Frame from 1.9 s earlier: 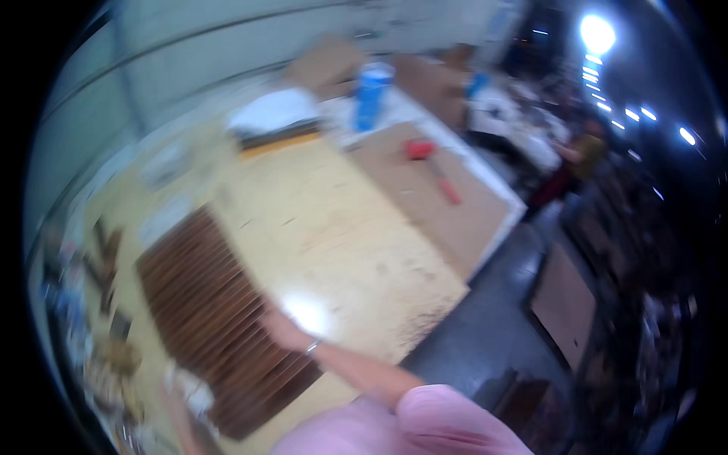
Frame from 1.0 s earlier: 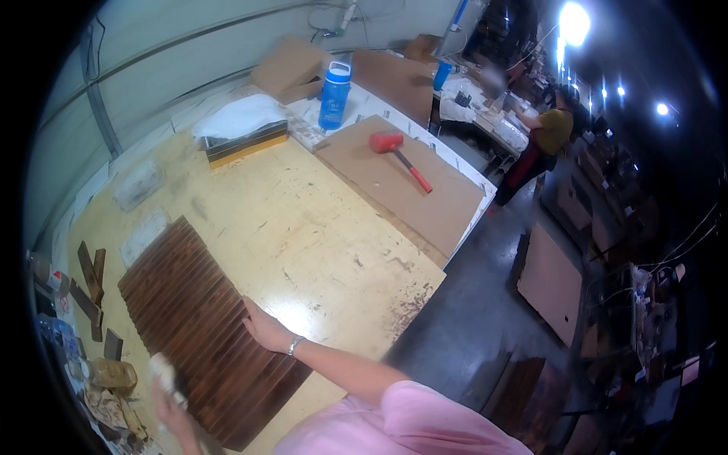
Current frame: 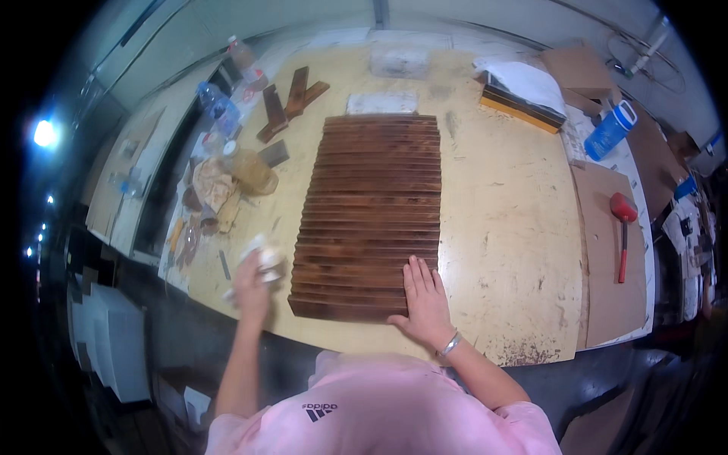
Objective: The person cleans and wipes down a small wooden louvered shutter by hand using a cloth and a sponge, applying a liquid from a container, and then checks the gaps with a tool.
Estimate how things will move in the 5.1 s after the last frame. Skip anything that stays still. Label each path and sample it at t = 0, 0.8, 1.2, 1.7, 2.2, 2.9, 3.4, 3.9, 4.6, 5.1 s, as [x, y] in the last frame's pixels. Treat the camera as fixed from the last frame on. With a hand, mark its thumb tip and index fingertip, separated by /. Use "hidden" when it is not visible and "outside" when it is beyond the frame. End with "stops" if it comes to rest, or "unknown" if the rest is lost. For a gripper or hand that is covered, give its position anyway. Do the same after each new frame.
stained white cloth: [262, 262] [262, 286] [327, 290] [325, 287] [373, 289] [398, 287] [399, 287] [344, 272] [293, 262] [271, 251]
left hand: [265, 268]/[267, 252] [265, 302]/[266, 291] [328, 314]/[341, 302] [325, 313]/[338, 296] [375, 315]/[389, 303] [406, 314]/[422, 300] [413, 311]/[428, 297] [342, 277]/[350, 270] [291, 257]/[288, 246] [279, 270]/[280, 268]
right hand: [391, 319]/[410, 264] [394, 314]/[404, 260] [396, 313]/[406, 260] [413, 327]/[448, 278] [406, 319]/[443, 277] [410, 316]/[442, 277] [412, 312]/[439, 280] [408, 314]/[442, 277] [410, 316]/[446, 279] [417, 316]/[450, 281]

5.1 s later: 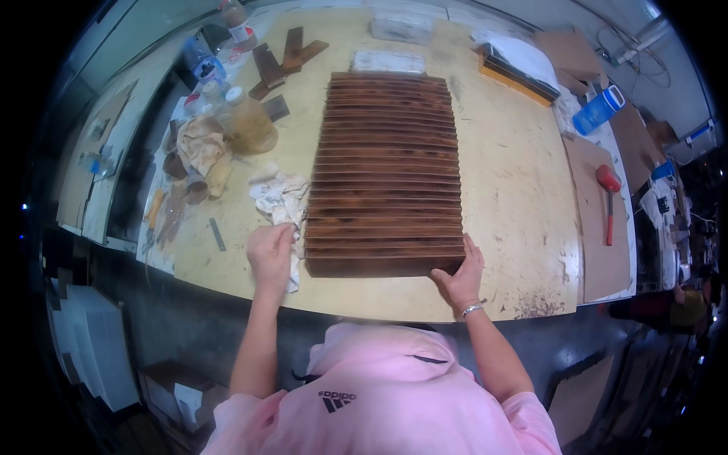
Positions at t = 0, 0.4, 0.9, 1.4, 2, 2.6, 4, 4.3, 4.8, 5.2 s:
stained white cloth: [281, 210] [278, 213] [278, 213] [278, 213] [278, 213] [278, 213] [278, 213] [278, 213] [284, 196] [343, 235]
small yellow sponge: [218, 177] [218, 177] [218, 177] [218, 177] [221, 173] [390, 241] [367, 246] [238, 232] [209, 217] [209, 217]
left hand: [291, 231]/[291, 229] [364, 249]/[357, 244] [366, 248]/[356, 244] [312, 226]/[311, 220] [220, 182]/[216, 177] [371, 256]/[385, 229] [347, 255]/[363, 240] [235, 242]/[238, 226] [291, 234]/[293, 211] [340, 255]/[353, 234]
right hand: [433, 274]/[464, 237] [435, 272]/[466, 237] [432, 271]/[464, 235] [440, 272]/[470, 236] [439, 272]/[467, 236] [425, 272]/[460, 235] [427, 271]/[459, 232] [430, 273]/[462, 235] [430, 271]/[462, 233] [420, 267]/[452, 229]

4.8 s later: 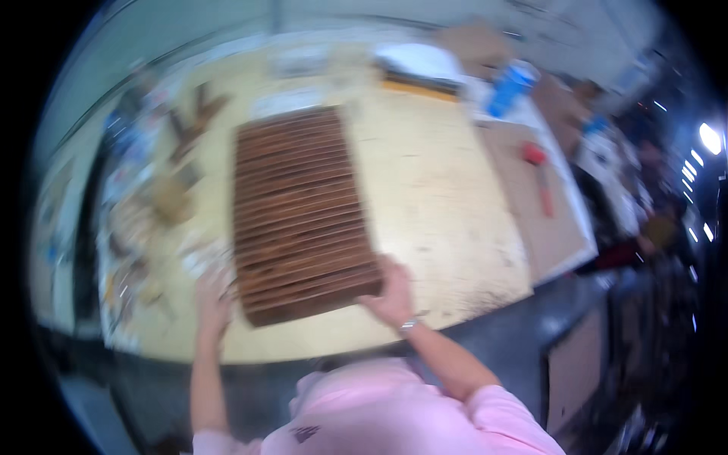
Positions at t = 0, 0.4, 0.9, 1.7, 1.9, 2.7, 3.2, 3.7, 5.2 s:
stained white cloth: [208, 262] [263, 288] [374, 268] [235, 302] [225, 296] [334, 247] [335, 234] [335, 234] [355, 196]
left hand: [227, 294]/[223, 272] [273, 305]/[279, 282] [363, 279]/[367, 258] [224, 314]/[221, 289] [206, 297]/[201, 282] [313, 268]/[293, 244] [313, 267]/[293, 244] [310, 267]/[297, 244] [361, 209]/[369, 191]
right hand: [361, 299]/[381, 256] [349, 298]/[370, 254] [349, 298]/[364, 253] [348, 296]/[369, 252] [347, 297]/[369, 253] [340, 300]/[362, 253] [334, 304]/[356, 255] [333, 307]/[359, 251] [355, 303]/[366, 244]

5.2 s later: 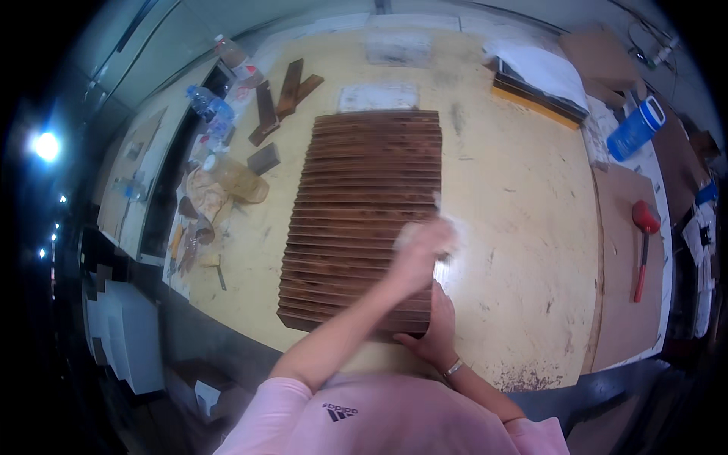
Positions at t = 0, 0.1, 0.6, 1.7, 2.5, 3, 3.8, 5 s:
stained white cloth: [425, 239] [483, 244] [278, 201] [380, 187] [393, 199] [360, 207] [359, 205] [401, 176]
left hand: [438, 244]/[452, 225] [455, 243]/[478, 227] [284, 207]/[287, 193] [363, 195]/[377, 185] [379, 198]/[390, 179] [355, 229]/[365, 211] [352, 229]/[363, 211] [393, 188]/[404, 170]
right hand: [398, 336]/[431, 282] [399, 336]/[426, 283] [395, 339]/[431, 280] [398, 336]/[435, 282] [396, 334]/[434, 283] [455, 233]/[463, 209] [439, 189]/[436, 195] [403, 191]/[420, 154]

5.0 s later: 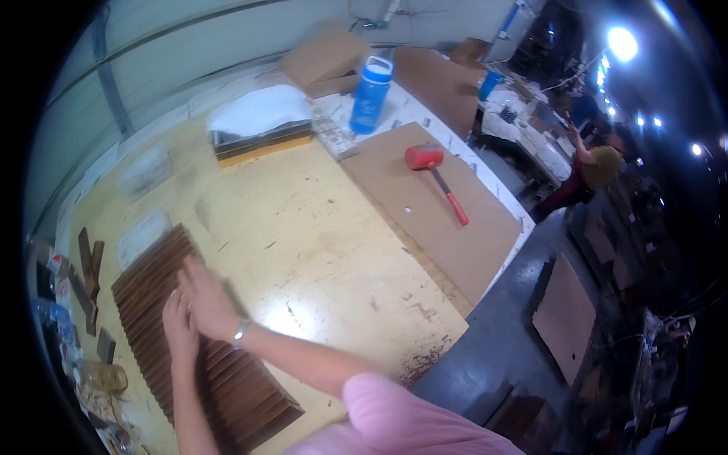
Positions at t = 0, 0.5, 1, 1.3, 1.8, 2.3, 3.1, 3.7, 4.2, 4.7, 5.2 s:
stained white cloth: [184, 303] [150, 323] [104, 348] [139, 315] [171, 268] [119, 283] [158, 242] [139, 269] [130, 284] [132, 293] [172, 252]
left hand: [186, 317]/[183, 297] [155, 333]/[150, 318] [113, 344]/[113, 335] [145, 331]/[140, 316] [177, 289]/[178, 272] [116, 285]/[117, 273] [169, 257]/[166, 240] [147, 286]/[142, 267] [139, 304]/[137, 286] [138, 310]/[134, 293] [184, 254]/[180, 241]
right hand: [193, 314]/[184, 276] [183, 334]/[180, 293] [177, 337]/[173, 296] [182, 337]/[178, 295] [192, 330]/[184, 289] [177, 284]/[174, 245] [176, 268]/[179, 228] unknown

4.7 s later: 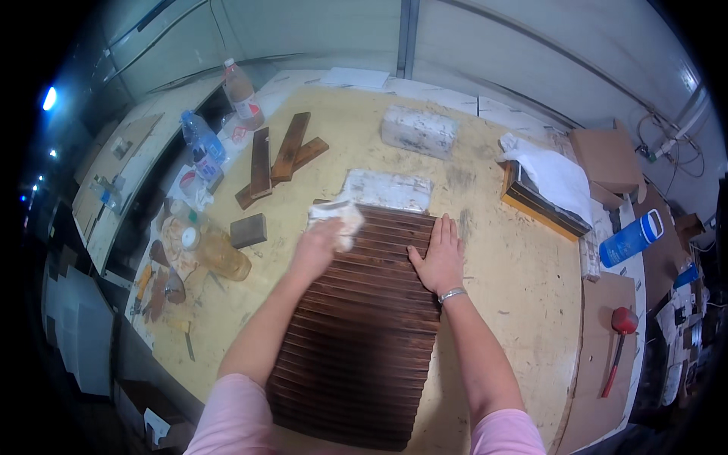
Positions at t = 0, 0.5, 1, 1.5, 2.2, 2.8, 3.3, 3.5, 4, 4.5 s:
stained white cloth: [337, 222] [418, 234] [399, 235] [300, 220] [362, 241] [314, 256] [296, 259] [354, 275] [356, 323] [304, 297]
left hand: [329, 240]/[339, 224] [428, 247]/[434, 233] [387, 249]/[404, 239] [279, 240]/[294, 230] [366, 261]/[384, 251] [303, 277]/[308, 264] [300, 276]/[304, 271] [362, 297]/[371, 293] [367, 338]/[368, 333] [297, 301]/[298, 281]
right hand: [410, 248]/[441, 218] [412, 269]/[446, 240] [410, 270]/[446, 241] [408, 270]/[439, 238] [409, 287]/[437, 256] [408, 294]/[443, 257] [394, 297]/[424, 257] [393, 296]/[421, 257] [395, 295]/[423, 255] [392, 335]/[415, 298]

